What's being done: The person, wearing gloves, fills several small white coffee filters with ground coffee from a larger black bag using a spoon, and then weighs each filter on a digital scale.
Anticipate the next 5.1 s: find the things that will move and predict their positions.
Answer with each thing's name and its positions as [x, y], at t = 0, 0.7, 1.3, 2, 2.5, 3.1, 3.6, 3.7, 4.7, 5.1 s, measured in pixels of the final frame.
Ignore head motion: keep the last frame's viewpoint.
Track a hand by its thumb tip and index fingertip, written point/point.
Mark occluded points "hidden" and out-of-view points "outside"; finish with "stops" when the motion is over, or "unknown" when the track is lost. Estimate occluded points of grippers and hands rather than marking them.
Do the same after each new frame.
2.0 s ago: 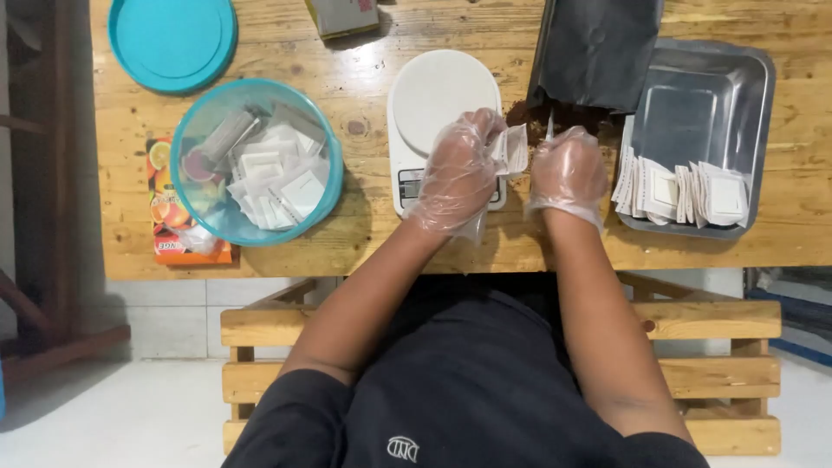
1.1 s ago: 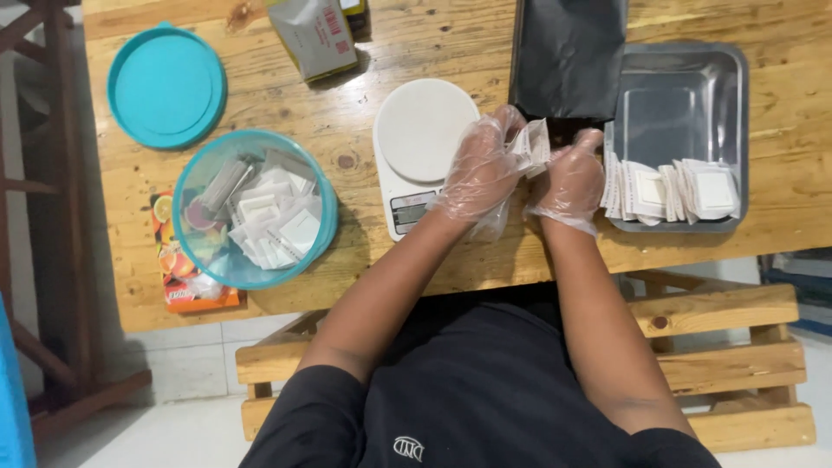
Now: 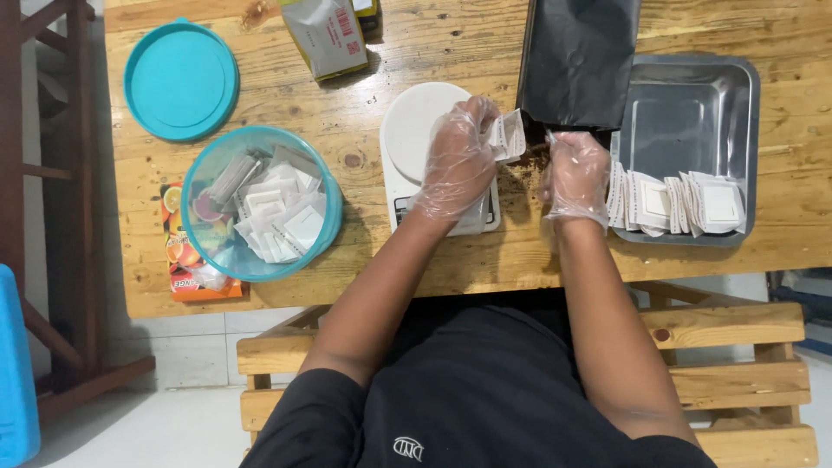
white paper drip coffee filter: [507, 135] [512, 145] [520, 143] [542, 153] [511, 138] [504, 138] [501, 142] [501, 141] [517, 141] [534, 149]
metal spoon: [551, 139] [567, 178] [568, 182] [554, 188] [575, 181] [566, 161] [559, 147] [559, 146] [584, 176] [575, 179]
left hand: [498, 142]/[497, 124] [486, 124]/[506, 121] [502, 117]/[511, 121] [506, 162]/[530, 148] [496, 152]/[504, 127] [487, 151]/[490, 130] [463, 156]/[488, 132] [464, 154]/[489, 132] [482, 133]/[503, 108] [491, 159]/[524, 134]
right hand: [553, 148]/[547, 141] [592, 201]/[584, 205] [601, 212]/[588, 209] [550, 184]/[538, 176] [585, 200]/[569, 193] [550, 177]/[533, 171] [552, 135]/[541, 130] [556, 136]/[543, 131] [611, 198]/[597, 195] [547, 202]/[524, 195]

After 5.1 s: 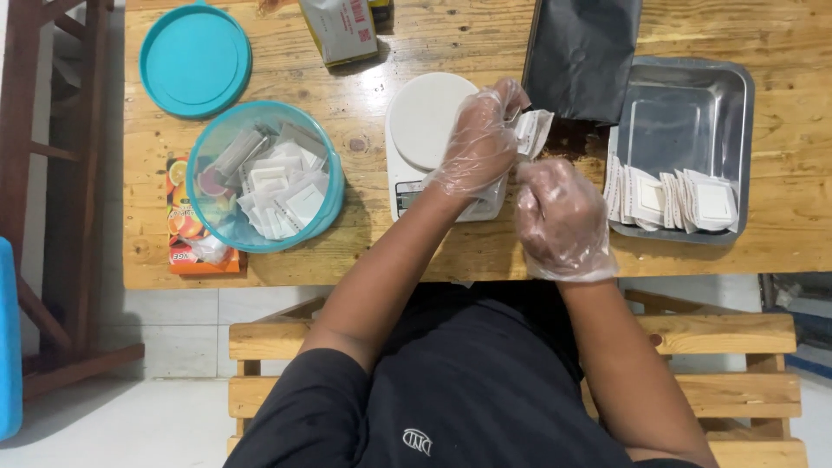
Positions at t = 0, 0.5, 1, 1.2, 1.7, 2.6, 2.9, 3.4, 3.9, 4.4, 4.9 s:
white paper drip coffee filter: [532, 133] [518, 128] [516, 123] [524, 121] [519, 116] [447, 132] [444, 119] [437, 122] stops
metal spoon: [570, 161] [560, 165] [536, 152] hidden hidden hidden hidden hidden hidden hidden hidden
left hand: [490, 141]/[522, 117] [483, 138]/[503, 115] [494, 132]/[500, 112] [523, 119]/[526, 112] [506, 128]/[507, 127] [424, 123]/[421, 120] [424, 111]/[421, 107] [382, 131]/[382, 115] [379, 135]/[378, 113] [417, 147]/[399, 115] [412, 141]/[367, 106]
right hand: [541, 181]/[519, 173] [574, 184]/[554, 194] [527, 153]/[538, 139] [517, 143]/[523, 140] [514, 126]/[534, 121] [468, 134]/[472, 139] [461, 125]/[462, 128] [495, 136]/[507, 99] [492, 138]/[504, 98] [491, 142]/[488, 101] [450, 121]/[466, 128]

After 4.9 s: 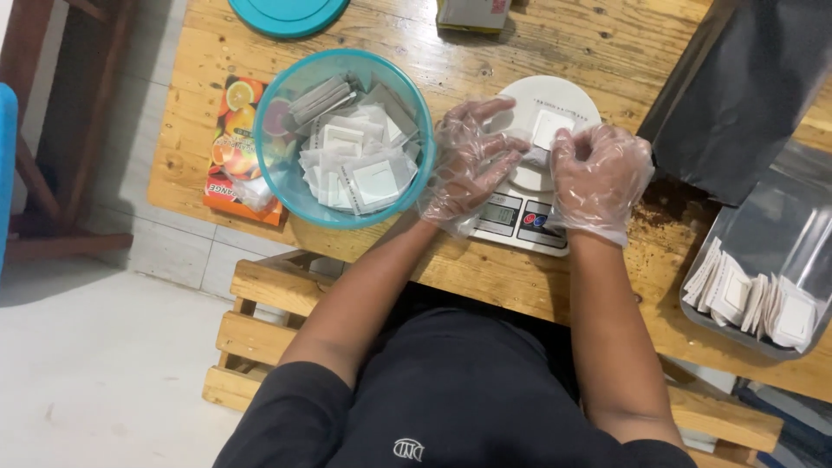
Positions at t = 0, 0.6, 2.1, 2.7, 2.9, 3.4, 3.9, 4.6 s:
white paper drip coffee filter: [553, 130] [559, 136] [720, 222] [828, 236] [809, 232] [740, 244] [733, 236] [727, 255]
left hand: [523, 154]/[494, 103] [527, 162]/[515, 129] [708, 210]/[711, 218] [829, 239]/[776, 241] [827, 240]/[781, 257] [718, 278]/[704, 258] [776, 270]/[744, 236] [746, 288]/[747, 265]
right hand: [561, 138]/[575, 152] [579, 153]/[578, 168] [735, 217]/[734, 224] outside [822, 217]/[827, 211] [748, 238]/[740, 226] [735, 243]/[726, 229] [736, 260]/[728, 248]

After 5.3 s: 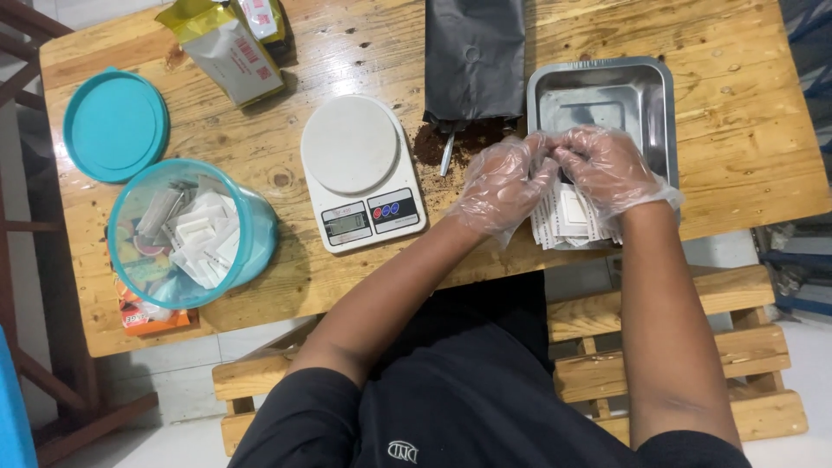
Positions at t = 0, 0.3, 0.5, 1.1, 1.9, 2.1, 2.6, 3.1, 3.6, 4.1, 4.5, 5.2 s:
left hand: [551, 165]/[552, 151] [554, 162]/[554, 142] [554, 163]/[558, 139] [469, 151]/[471, 135] [278, 137]/[268, 117] [186, 174]/[175, 158] [142, 228]/[136, 219] [145, 245]/[152, 245] [142, 246]/[156, 245] [149, 239]/[159, 241] [149, 244]/[159, 243] [109, 244]/[128, 253]
right hand: [556, 152]/[551, 149] [568, 151]/[559, 140] [564, 154]/[558, 143] [466, 151]/[463, 139] [286, 126]/[278, 113] [189, 164]/[176, 154] [163, 231]/[147, 225] [186, 240]/[180, 229] [194, 237]/[188, 227] [174, 232]/[178, 229] [166, 216]/[172, 218] [169, 219]/[177, 218]

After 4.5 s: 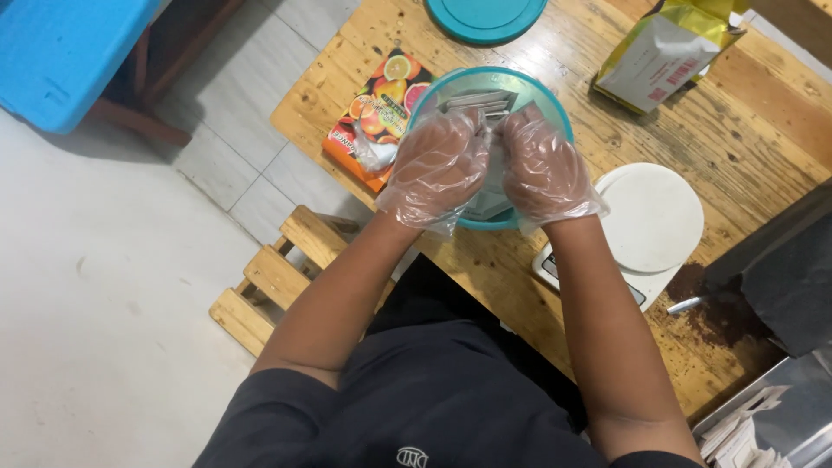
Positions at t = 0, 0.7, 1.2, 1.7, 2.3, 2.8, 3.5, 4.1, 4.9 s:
white paper drip coffee filter: hidden hidden hidden hidden [486, 128] [485, 131] [486, 129] [491, 128] [505, 125]
left hand: [474, 148]/[473, 151] [474, 131]/[464, 144] [482, 144]/[470, 147] [472, 143]/[467, 138] [460, 142]/[460, 122] [464, 142]/[466, 109] [469, 138]/[471, 116] [474, 123]/[488, 101] [504, 146]/[498, 105]
right hand: [507, 142]/[497, 141] [504, 145]/[500, 144] [505, 141]/[504, 145] [505, 141]/[502, 135] [484, 158]/[498, 106] [490, 157]/[497, 116] [490, 155]/[491, 120] [507, 150]/[500, 114] [504, 139]/[514, 106]

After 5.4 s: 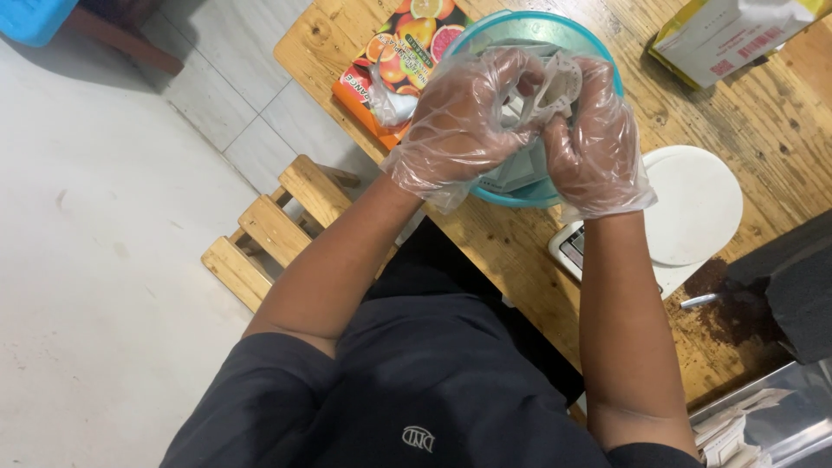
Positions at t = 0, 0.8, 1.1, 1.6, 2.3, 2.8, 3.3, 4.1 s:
white paper drip coffee filter: [555, 88] [548, 95] [550, 98] [559, 102] [556, 96] [553, 92] [562, 99] [830, 250]
left hand: [553, 114]/[536, 94] [553, 111]/[517, 89] [558, 117]/[531, 87] [560, 123]/[529, 93] [553, 122]/[536, 80] [553, 121]/[531, 78] [562, 126]/[542, 83] [805, 269]/[801, 219]
right hand: [560, 112]/[561, 69] [555, 114]/[566, 79] [568, 116]/[566, 83] [572, 92]/[577, 78] [571, 120]/[573, 72] [563, 112]/[568, 70] [576, 112]/[582, 77] [829, 247]/outside

